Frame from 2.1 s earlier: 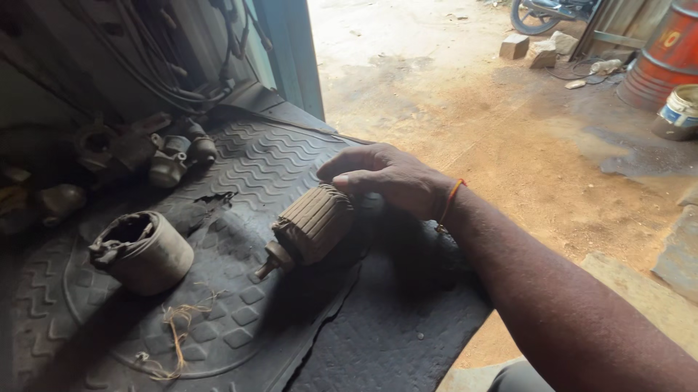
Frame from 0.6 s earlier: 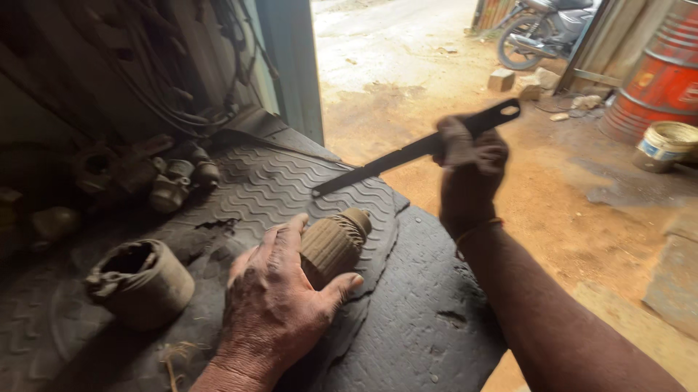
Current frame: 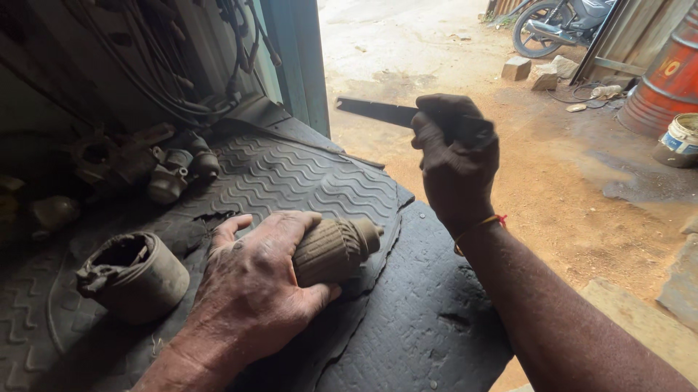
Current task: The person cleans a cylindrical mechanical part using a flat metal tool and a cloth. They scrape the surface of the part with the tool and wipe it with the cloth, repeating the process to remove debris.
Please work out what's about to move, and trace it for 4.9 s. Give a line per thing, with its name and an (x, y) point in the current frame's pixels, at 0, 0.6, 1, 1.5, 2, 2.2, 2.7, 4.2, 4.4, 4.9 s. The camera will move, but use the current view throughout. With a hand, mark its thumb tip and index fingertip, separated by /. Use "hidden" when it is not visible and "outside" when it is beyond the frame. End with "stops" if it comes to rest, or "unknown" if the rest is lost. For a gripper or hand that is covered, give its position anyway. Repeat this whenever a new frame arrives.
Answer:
ribbed cylindrical motor armature: (322, 253) (304, 258) (303, 260) (309, 264) (309, 264) (309, 264) (309, 264) (309, 264) (309, 264) (310, 258)
flat metal blade: (406, 117) (337, 183) (333, 186) (328, 193) stops
dirty cloth rag: hidden hidden hidden hidden hidden hidden (133, 303) (190, 267) (453, 256) (393, 224)
left hand: (332, 292)/(315, 223) (312, 299)/(303, 218) (308, 304)/(297, 212) (269, 332)/(255, 225) unknown
right hand: (416, 119)/(417, 110) (372, 218)/(340, 202) (372, 226)/(336, 207) (383, 196)/(357, 190) (368, 204)/(358, 200) (371, 205)/(362, 199) (373, 204)/(363, 193) (377, 155)/(361, 155) (443, 157)/(410, 172) (399, 228)/(400, 214)

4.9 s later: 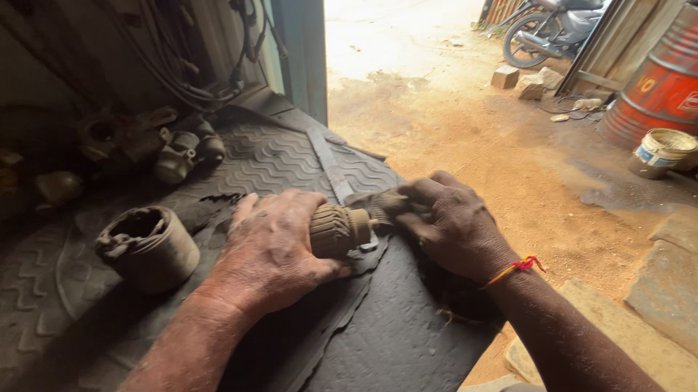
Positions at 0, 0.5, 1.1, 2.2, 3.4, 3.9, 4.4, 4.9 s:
ribbed cylindrical motor armature: (325, 232) (316, 237) (312, 239) (322, 247) (326, 257) (320, 240) (323, 233) (321, 222)
dirty cloth rag: (398, 207) (361, 211) (339, 217) (426, 199) (382, 212) (364, 250) (390, 242) (390, 235)
left hand: (343, 275)/(325, 215) (323, 272)/(317, 211) (319, 275)/(314, 216) (338, 287)/(324, 214) (333, 293)/(323, 217) (338, 284)/(314, 236) (328, 269)/(318, 240) (330, 259)/(324, 188)
right hand: (405, 211)/(405, 198) (376, 194)/(365, 189) (352, 219)/(352, 213) (430, 176)/(415, 179) (390, 172)/(381, 182) (372, 253)/(360, 221) (386, 284)/(380, 277) (399, 245)/(391, 231)

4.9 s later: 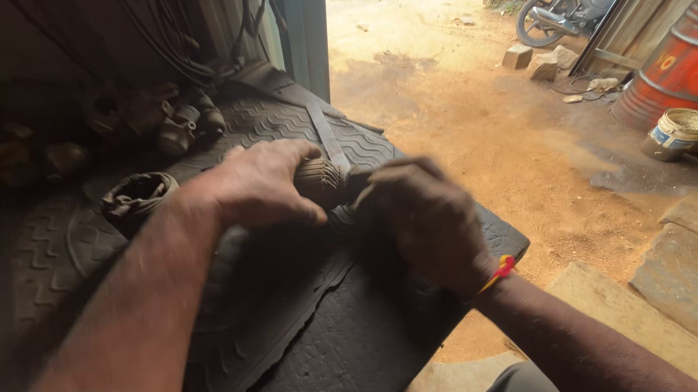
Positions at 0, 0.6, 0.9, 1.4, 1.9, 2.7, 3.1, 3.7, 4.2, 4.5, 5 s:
ribbed cylindrical motor armature: (312, 183) (316, 187) (302, 196) (304, 190) (296, 193) (301, 190) (299, 189) (300, 191) (304, 191) stops
dirty cloth rag: (376, 193) (377, 189) (384, 189) (390, 182) (311, 181) (374, 191) (332, 187) (351, 188) (350, 188) (380, 143) (327, 185)
left hand: (321, 219)/(316, 153) (303, 216)/(305, 183) (304, 234)/(303, 192) (278, 212)/(297, 160) (267, 207)/(293, 166) (271, 210)/(292, 173) (278, 208)/(293, 171) (279, 215)/(298, 166) (288, 215)/(301, 155) (291, 216)/(302, 165) (279, 211)/(294, 170)
right hand: (385, 203)/(377, 189) (380, 197)/(379, 172) (399, 170)/(403, 160) (402, 164)/(397, 152) (320, 181)/(307, 158) (402, 199)/(389, 203) (346, 189)/(335, 164) (359, 194)/(351, 178) (360, 172)/(354, 177) (380, 128)/(366, 132) (334, 177)/(339, 173)

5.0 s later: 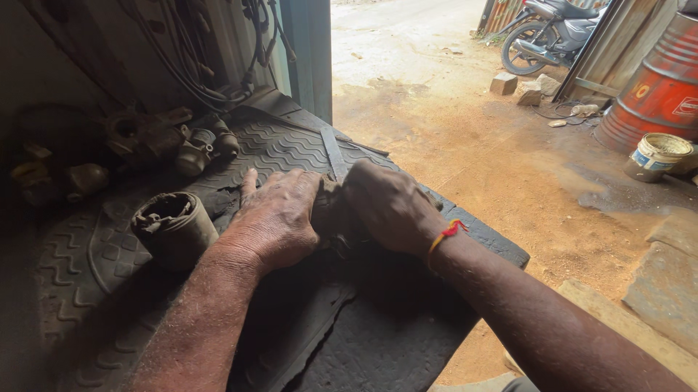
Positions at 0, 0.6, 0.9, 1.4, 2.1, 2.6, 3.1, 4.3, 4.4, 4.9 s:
ribbed cylindrical motor armature: (326, 213) (328, 216) (324, 227) (323, 218) (323, 234) (318, 238) (320, 238) (301, 239) (301, 240) (309, 234)
dirty cloth rag: (346, 204) (379, 177) (389, 159) (386, 160) (361, 224) (349, 227) (372, 230) (366, 186) (375, 202) (415, 206)
left hand: (302, 227)/(314, 190) (307, 239)/(323, 176) (328, 264)/(322, 184) (337, 251)/(323, 204) (337, 272)/(315, 223) (325, 271)/(308, 224) (318, 273)/(307, 225) (288, 289)/(277, 226) (296, 286)/(282, 230) (316, 269)/(285, 233)
right hand: (353, 197)/(356, 193) (382, 142)/(388, 154) (408, 128)/(408, 134) (395, 134)/(398, 137) (375, 198)/(365, 197) (360, 223)/(355, 226) (345, 204)/(345, 212) (375, 169)/(368, 137) (389, 175)/(378, 149) (446, 168)/(444, 152)

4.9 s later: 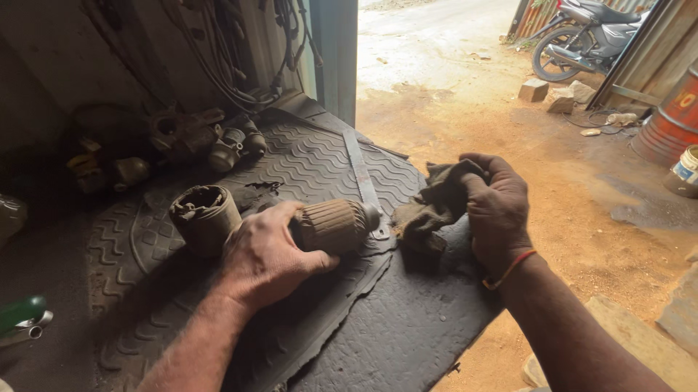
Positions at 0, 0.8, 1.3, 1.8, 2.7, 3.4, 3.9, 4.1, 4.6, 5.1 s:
ribbed cylindrical motor armature: (328, 228) (324, 228) (316, 224) (311, 223) (316, 210) (314, 219) (311, 217) (309, 216) (312, 207) (315, 213)
dirty cloth rag: (432, 207) (417, 194) (386, 186) (347, 200) (298, 234) (375, 198) (361, 188) (305, 223) (299, 227) (305, 227)
left hand: (334, 260)/(306, 226) (336, 263)/(300, 210) (332, 256)/(297, 218) (328, 248)/(295, 219) (334, 251)/(310, 205) (324, 251)/(290, 206) (323, 244)/(284, 204) (322, 245)/(290, 204) (329, 239)/(291, 203) (317, 245)/(293, 201)
right hand: (463, 171)/(462, 155) (404, 188)/(400, 178) (376, 194)/(363, 185) (360, 213)/(337, 209) (334, 238)/(309, 224) (369, 199)/(349, 192) (359, 199)/(343, 191) (346, 229)/(323, 219) (345, 230)/(319, 229) (352, 231)/(321, 221)

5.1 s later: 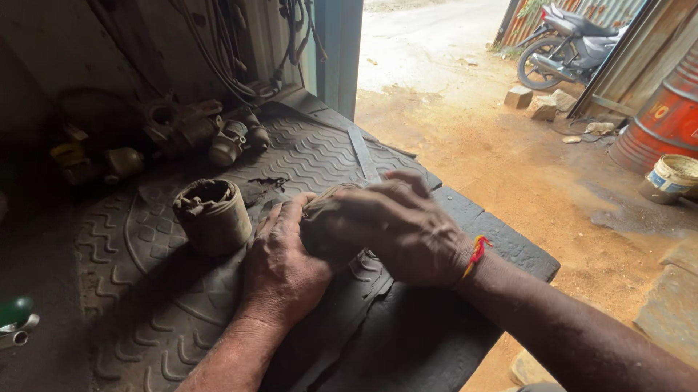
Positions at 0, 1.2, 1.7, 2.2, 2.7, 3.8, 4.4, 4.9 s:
dirty cloth rag: (329, 224) (413, 159) (433, 154) (412, 189) (394, 197) (375, 184) (397, 172) (393, 166)
left hand: (338, 243)/(312, 196) (357, 233)/(317, 201) (352, 221)/(314, 188) (355, 221)/(318, 185) (355, 222)/(320, 186) (345, 236)/(307, 190) stops
right hand: (377, 229)/(347, 218) (429, 161)/(421, 138) (450, 161)/(434, 146) (390, 178)/(379, 154) (376, 172)/(366, 173) (385, 193)/(353, 182) (395, 177)/(373, 168) (388, 175)/(372, 168)

